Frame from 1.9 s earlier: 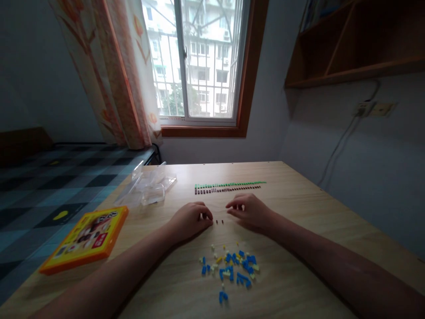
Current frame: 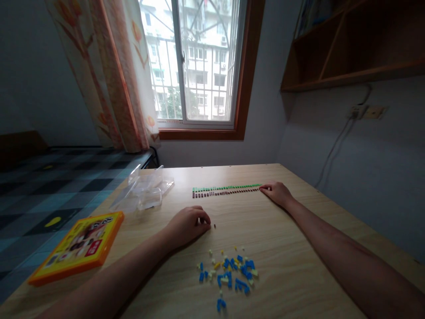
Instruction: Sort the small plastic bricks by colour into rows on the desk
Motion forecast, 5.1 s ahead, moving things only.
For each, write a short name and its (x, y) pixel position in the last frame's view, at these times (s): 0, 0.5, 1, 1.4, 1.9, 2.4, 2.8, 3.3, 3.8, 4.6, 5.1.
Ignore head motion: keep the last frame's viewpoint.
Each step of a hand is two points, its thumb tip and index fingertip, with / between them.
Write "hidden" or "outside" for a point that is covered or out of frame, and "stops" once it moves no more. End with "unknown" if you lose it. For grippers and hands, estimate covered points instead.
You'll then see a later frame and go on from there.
small brown brick: (215, 226) (215, 226) (215, 226) (234, 200) (261, 189) stops
small brown brick: hidden hidden hidden hidden hidden hidden hidden (210, 226) (211, 227) (253, 180) (264, 188)
left hand: (207, 226)/(209, 228) (207, 226)/(210, 228) (207, 224)/(210, 227) (207, 224)/(209, 228) (207, 227)/(209, 227) (207, 227)/(209, 227) (207, 227)/(210, 228) (207, 220)/(207, 222) (207, 210)/(202, 215) stops
right hand: (261, 189)/(260, 190) (245, 194)/(242, 195) (219, 226)/(216, 227) (237, 201)/(234, 203) (263, 189)/(262, 189) (262, 188)/(261, 189) (262, 189)/(261, 189) (254, 184)/(253, 185) (213, 228)/(212, 226) (253, 181)/(253, 182) (265, 189)/(264, 190)

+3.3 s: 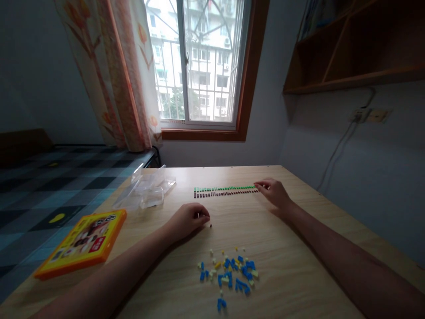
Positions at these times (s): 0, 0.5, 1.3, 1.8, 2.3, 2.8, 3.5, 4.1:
small brown brick: (211, 226) (211, 227) (254, 181) (266, 189) stops
left hand: (208, 219)/(208, 221) (208, 210)/(204, 215) (206, 211)/(203, 215) stops
right hand: (256, 186)/(254, 187) (214, 228)/(213, 225) (255, 182)/(254, 183) (266, 190)/(265, 191) (267, 191)/(265, 191) (264, 190)/(263, 190) (263, 190)/(263, 190) (266, 184)/(267, 190)

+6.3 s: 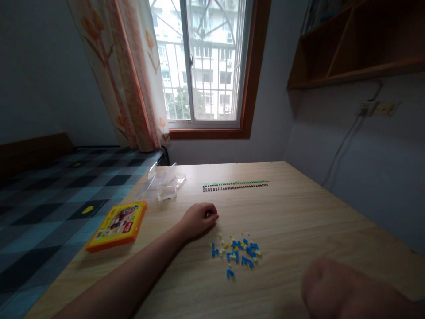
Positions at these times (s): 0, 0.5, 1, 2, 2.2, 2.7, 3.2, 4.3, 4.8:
small blue brick: hidden hidden hidden hidden (257, 247) (257, 247) (259, 240) (237, 222) (237, 224)
left hand: (216, 218)/(215, 220) (216, 219)/(214, 221) (210, 231)/(208, 234) (210, 248)/(201, 247) (209, 247)/(200, 246) (209, 249)/(200, 248) (214, 238)/(201, 242) (227, 231)/(234, 223) (231, 235)/(240, 220)

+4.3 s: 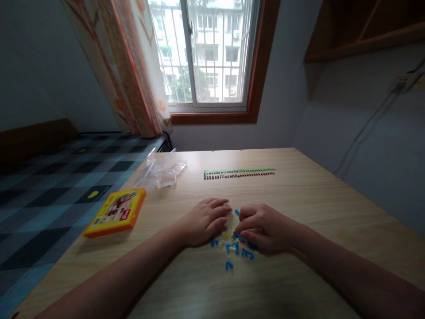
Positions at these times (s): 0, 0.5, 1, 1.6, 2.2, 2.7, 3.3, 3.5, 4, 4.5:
small blue brick: (237, 213) (238, 214) hidden hidden hidden (208, 199) (209, 201) (208, 200) (206, 199) (205, 197)
small blue brick: hidden (235, 236) (235, 236) (235, 235) (233, 214) stops
left hand: (227, 221)/(234, 213) (231, 225)/(241, 210) (221, 209)/(225, 210) (217, 204)/(217, 207) (211, 198)/(208, 202) (206, 199)/(211, 200) (208, 199)/(209, 201) (208, 199)/(210, 200) (206, 195)/(209, 196) (201, 196)/(207, 197)
right hand: (243, 238)/(238, 241) (246, 205)/(243, 214) (249, 207)/(244, 216) (242, 236)/(237, 240) (243, 209)/(236, 214) (242, 215)/(233, 219) (243, 212)/(234, 218) stops

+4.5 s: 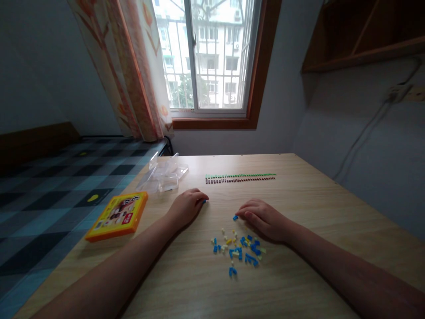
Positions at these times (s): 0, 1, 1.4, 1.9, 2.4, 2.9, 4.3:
small blue brick: (207, 201) (204, 197) (202, 197) (206, 189) stops
small blue brick: (235, 218) (235, 214) (220, 197) (210, 188) stops
left hand: (203, 200)/(209, 201) (202, 197)/(206, 198) (203, 195)/(204, 197) (205, 189)/(207, 190) stops
right hand: (245, 214)/(236, 219) (239, 210)/(236, 216) (222, 198)/(220, 199) (213, 187)/(210, 188) stops

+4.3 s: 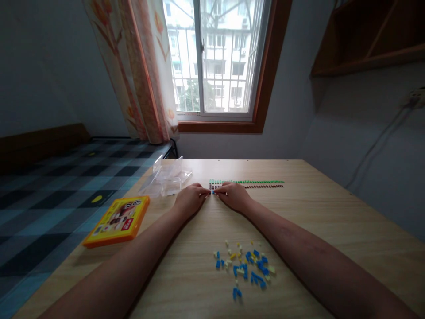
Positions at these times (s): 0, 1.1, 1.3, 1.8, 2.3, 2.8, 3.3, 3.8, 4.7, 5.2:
small blue brick: (218, 265) (218, 265) (218, 263) (208, 259) (207, 252) (208, 252) (208, 254) (208, 251) hidden hidden
small blue brick: hidden hidden hidden hidden (259, 263) (261, 264) (266, 257) (259, 228) (232, 204) (218, 193)
left hand: (208, 193)/(211, 194) (217, 257)/(209, 243) (217, 263)/(211, 245) (207, 262)/(209, 241) (205, 254)/(208, 238) (205, 252)/(207, 239) (206, 254)/(209, 239) (206, 251)/(208, 239) (209, 230)/(207, 224) (209, 232)/(208, 225)
right hand: (217, 193)/(213, 193) (236, 230)/(239, 225) (236, 230)/(239, 224) (248, 240)/(249, 227) (258, 256)/(245, 232) (268, 268)/(248, 238) (271, 260)/(259, 239) (263, 231)/(257, 226) (236, 206)/(231, 206) (225, 196)/(219, 195)

